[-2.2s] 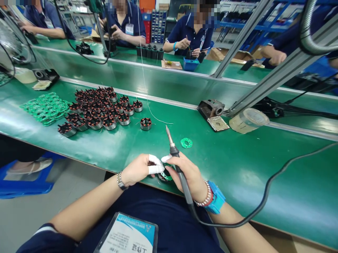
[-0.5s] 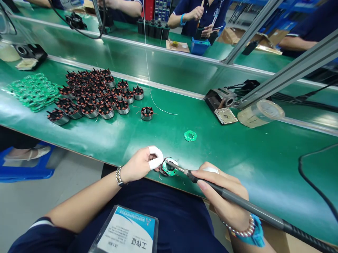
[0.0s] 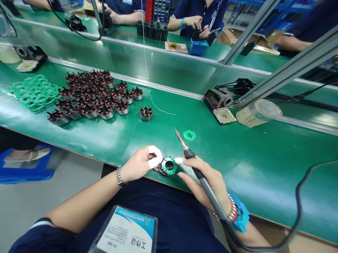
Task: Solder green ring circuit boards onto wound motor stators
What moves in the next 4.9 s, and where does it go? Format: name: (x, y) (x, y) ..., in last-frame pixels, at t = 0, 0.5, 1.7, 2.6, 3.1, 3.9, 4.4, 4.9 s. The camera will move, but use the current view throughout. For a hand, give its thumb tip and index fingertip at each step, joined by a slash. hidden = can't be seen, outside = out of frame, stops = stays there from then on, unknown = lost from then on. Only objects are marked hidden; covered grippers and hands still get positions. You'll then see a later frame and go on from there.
soldering iron: (201, 179) (190, 173) (213, 195) (220, 194) (183, 172) (182, 172) (176, 172) (205, 185)
left hand: (165, 159)/(161, 160) (158, 172)/(161, 171) (164, 165)/(159, 168) (163, 165)/(158, 168) (160, 168)/(161, 166) (163, 169)/(161, 171) (165, 168)/(161, 168) (161, 164)/(158, 167)
right hand: (182, 171)/(182, 163) (172, 170)/(173, 157) (190, 179)/(186, 169) (196, 179)/(190, 173) (174, 171)/(166, 164) (169, 170)/(167, 159) (165, 163)/(158, 161) (184, 170)/(178, 166)

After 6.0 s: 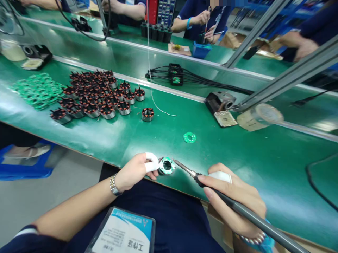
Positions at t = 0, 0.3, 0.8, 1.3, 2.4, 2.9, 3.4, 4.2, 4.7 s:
soldering iron: (228, 201) (292, 155) (258, 156) (257, 193) (211, 203) (219, 205) (210, 201) (293, 147) (197, 176)
thin silver solder wire: (149, 72) (149, 72) (149, 72) (163, 73) (133, 83) (128, 67) stops
left hand: (158, 165)/(156, 168) (158, 165)/(157, 169) (165, 127)/(168, 125) (183, 128)/(182, 130) (150, 158)/(155, 157) (158, 165)/(156, 169) (156, 166)/(155, 169) (155, 167)/(154, 170) (160, 167)/(158, 162)
right hand: (205, 185)/(195, 179) (269, 135)/(269, 128) (241, 135)/(243, 126) (230, 175)/(234, 160) (189, 186)/(180, 181) (198, 188)/(189, 184) (190, 184)/(180, 181) (273, 129)/(272, 124) (178, 175)/(182, 158)

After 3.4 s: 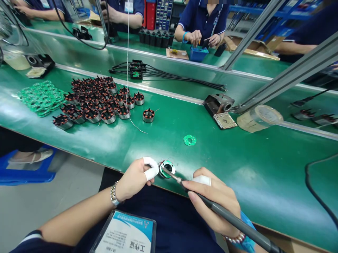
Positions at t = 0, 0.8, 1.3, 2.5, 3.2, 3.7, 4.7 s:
soldering iron: (212, 205) (298, 149) (199, 180) (177, 178) (186, 178) (186, 177) (189, 181)
left hand: (157, 170)/(157, 173) (157, 170)/(156, 174) (161, 171)/(160, 166) (153, 174)/(163, 162) (161, 162)/(161, 162) (159, 165)/(161, 166) (158, 176)/(164, 167)
right hand: (192, 188)/(182, 185) (276, 130)/(275, 125) (180, 179)/(184, 161) (164, 171)/(166, 161) (169, 177)/(171, 161) (170, 178)/(172, 161) (172, 177)/(176, 162)

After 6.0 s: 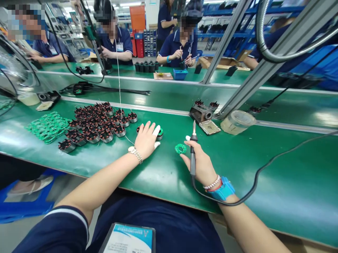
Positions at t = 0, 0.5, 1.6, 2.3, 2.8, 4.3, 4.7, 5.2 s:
soldering iron: (193, 155) (187, 156) (178, 179) (193, 188) (207, 190) (208, 190) (198, 189) (199, 180)
copper-wound motor stator: (140, 131) (150, 149) (148, 175) (154, 178) (155, 175) (155, 175) (154, 174) (159, 175)
green ring circuit board: (181, 148) (179, 150) (170, 174) (170, 175) (170, 173) (170, 173) (170, 173) (177, 176)
left hand: (158, 141)/(159, 127) (152, 155)/(151, 151) (150, 183)/(149, 165) (154, 186)/(158, 172) (154, 182)/(159, 169) (154, 181)/(160, 169) (154, 183)/(158, 168) (160, 184)/(161, 166)
right hand: (182, 154)/(184, 142) (180, 152)/(177, 145) (167, 181)/(166, 170) (179, 178)/(177, 177) (189, 183)/(183, 180) (189, 182)/(184, 180) (185, 180)/(181, 177) (179, 173)/(185, 162)

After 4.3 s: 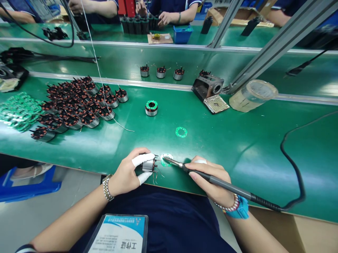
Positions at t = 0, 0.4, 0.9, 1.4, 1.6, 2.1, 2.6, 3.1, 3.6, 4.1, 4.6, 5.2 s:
soldering iron: (212, 180) (200, 178) (204, 172) (189, 167) (179, 166) (170, 167) (170, 170) (170, 171) (169, 170) (192, 170) (186, 183) (179, 173)
copper-wound motor stator: (149, 164) (148, 163) (154, 164) (154, 164) (153, 164) (152, 164) (151, 165) (151, 164) (151, 164) (154, 164) stops
green ring circuit board: (166, 160) (166, 160) (176, 165) (172, 156) (159, 161) (154, 162) (156, 165) (155, 164) (154, 164) (157, 162) stops
left hand: (149, 169)/(155, 156) (149, 170)/(153, 155) (156, 170)/(158, 152) (158, 171)/(157, 152) (157, 171)/(157, 151) (157, 170)/(158, 151) (159, 172)/(159, 153) (158, 171)/(157, 151) (158, 170)/(158, 152) (155, 175)/(157, 148) (159, 171)/(158, 153) (143, 165)/(148, 158)
right hand: (190, 170)/(184, 168) (185, 168)/(181, 165) (178, 163)/(186, 150) (170, 158)/(175, 143) (156, 169)/(163, 146) (152, 170)/(152, 152) (156, 173)/(151, 160) (154, 170)/(152, 158) (152, 171)/(152, 159) (171, 163)/(171, 155) (175, 172)/(172, 168) (164, 174)/(165, 158)

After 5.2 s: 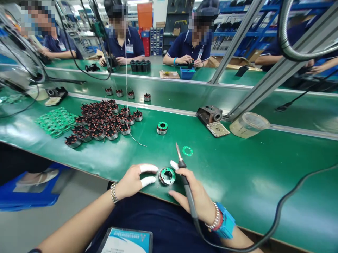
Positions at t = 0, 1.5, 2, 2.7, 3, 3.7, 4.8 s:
soldering iron: (187, 187) (210, 197) (211, 196) (188, 184) (188, 187) (178, 182) (207, 202)
left hand: (155, 177)/(158, 171) (164, 172)/(161, 173) (165, 171)/(161, 172) (160, 176)/(163, 174) (165, 185)/(166, 186) (166, 177)/(163, 177) (161, 174)/(159, 175)
right hand: (173, 187)/(175, 171) (191, 186)/(182, 182) (191, 186)/(182, 180) (172, 181)/(169, 168) (171, 183)/(170, 170) (167, 173)/(164, 165) (187, 191)/(177, 186)

